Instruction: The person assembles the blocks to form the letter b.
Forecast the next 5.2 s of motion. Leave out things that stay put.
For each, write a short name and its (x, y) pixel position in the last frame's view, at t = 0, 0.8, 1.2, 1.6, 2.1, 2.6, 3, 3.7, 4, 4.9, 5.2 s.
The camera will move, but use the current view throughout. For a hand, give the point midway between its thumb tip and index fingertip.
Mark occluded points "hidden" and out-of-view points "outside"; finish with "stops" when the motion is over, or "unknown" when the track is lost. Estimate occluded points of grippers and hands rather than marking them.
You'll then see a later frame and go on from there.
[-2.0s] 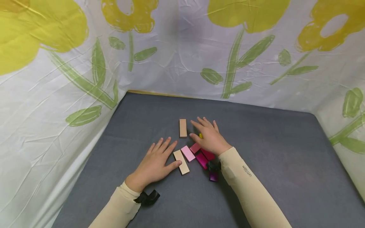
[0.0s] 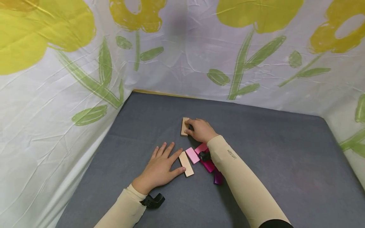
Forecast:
pale wooden block: (186, 164) (186, 164) (185, 163) (183, 159) (182, 157) (181, 153) (182, 150) (181, 147) stops
light pink block: (193, 155) (193, 155) (193, 155) (193, 155) (193, 155) (193, 155) (193, 160) (192, 166) (190, 168) (183, 175) (181, 170)
left hand: (180, 158) (184, 162) (184, 162) (181, 160) (178, 158) (177, 153) (177, 150) (177, 146) stops
right hand: (181, 127) (179, 125) (181, 125) (184, 131) (188, 140) (190, 152) (190, 157) (190, 168) (189, 171) (181, 176) (178, 173)

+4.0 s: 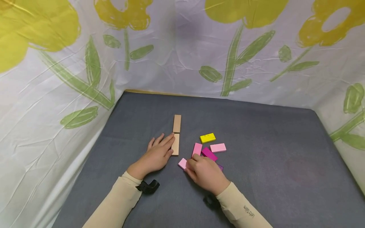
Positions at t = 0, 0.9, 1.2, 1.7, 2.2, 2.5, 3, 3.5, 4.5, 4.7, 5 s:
light pink block: (185, 166) (179, 173) (176, 169) (174, 167) (173, 163) stops
right hand: (184, 169) (177, 174) (174, 172) (173, 169) (172, 166) (173, 166) (173, 165) (174, 164) (187, 165) (193, 164) (200, 162)

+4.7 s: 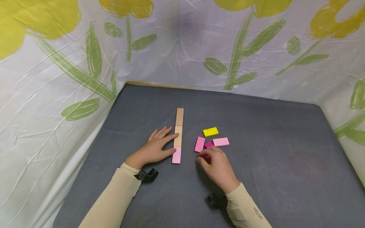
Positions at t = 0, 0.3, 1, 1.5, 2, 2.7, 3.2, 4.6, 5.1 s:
magenta block: (208, 157) (208, 157) (204, 163) (196, 171) (189, 175) (178, 176) (175, 175) stops
right hand: (195, 157) (202, 156) (199, 162) (192, 169) (184, 175) (173, 180) (172, 179) (171, 176) (179, 172)

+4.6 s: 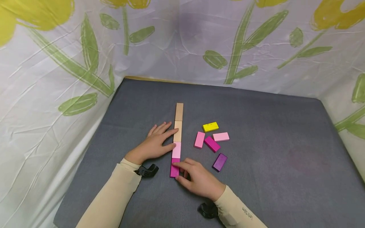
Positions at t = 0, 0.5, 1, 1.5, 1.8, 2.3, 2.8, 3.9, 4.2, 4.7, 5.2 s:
medium pink block: (200, 139) (200, 139) (200, 139) (199, 139) (199, 139) (196, 138) (192, 136) (189, 134) stops
right hand: (171, 171) (178, 167) (193, 148) (194, 140) (194, 139) (192, 140) (188, 136) (184, 134) (183, 134) (188, 133) (204, 130)

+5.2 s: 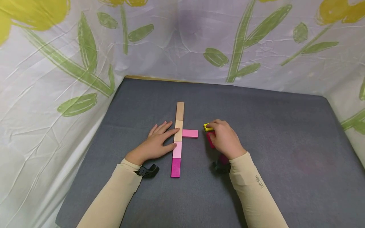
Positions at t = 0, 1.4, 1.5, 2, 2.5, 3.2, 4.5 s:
right hand: (205, 130) (200, 138) (200, 138) (199, 138) (199, 138) (204, 138) (214, 155)

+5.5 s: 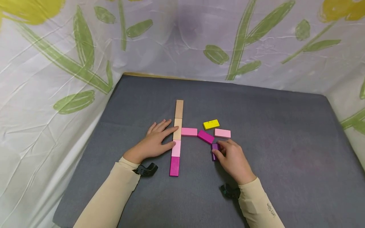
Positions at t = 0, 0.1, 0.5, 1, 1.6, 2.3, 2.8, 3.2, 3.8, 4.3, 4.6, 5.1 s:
light pink block: (223, 133) (223, 133) (223, 133) (223, 133) (222, 133) (228, 141) (232, 151) (233, 161) (223, 174) (209, 175) (199, 175) (189, 173)
right hand: (212, 146) (212, 146) (211, 147) (216, 143) (220, 135) (227, 143) (231, 154) (232, 163) (221, 176) (208, 177) (199, 177) (188, 175)

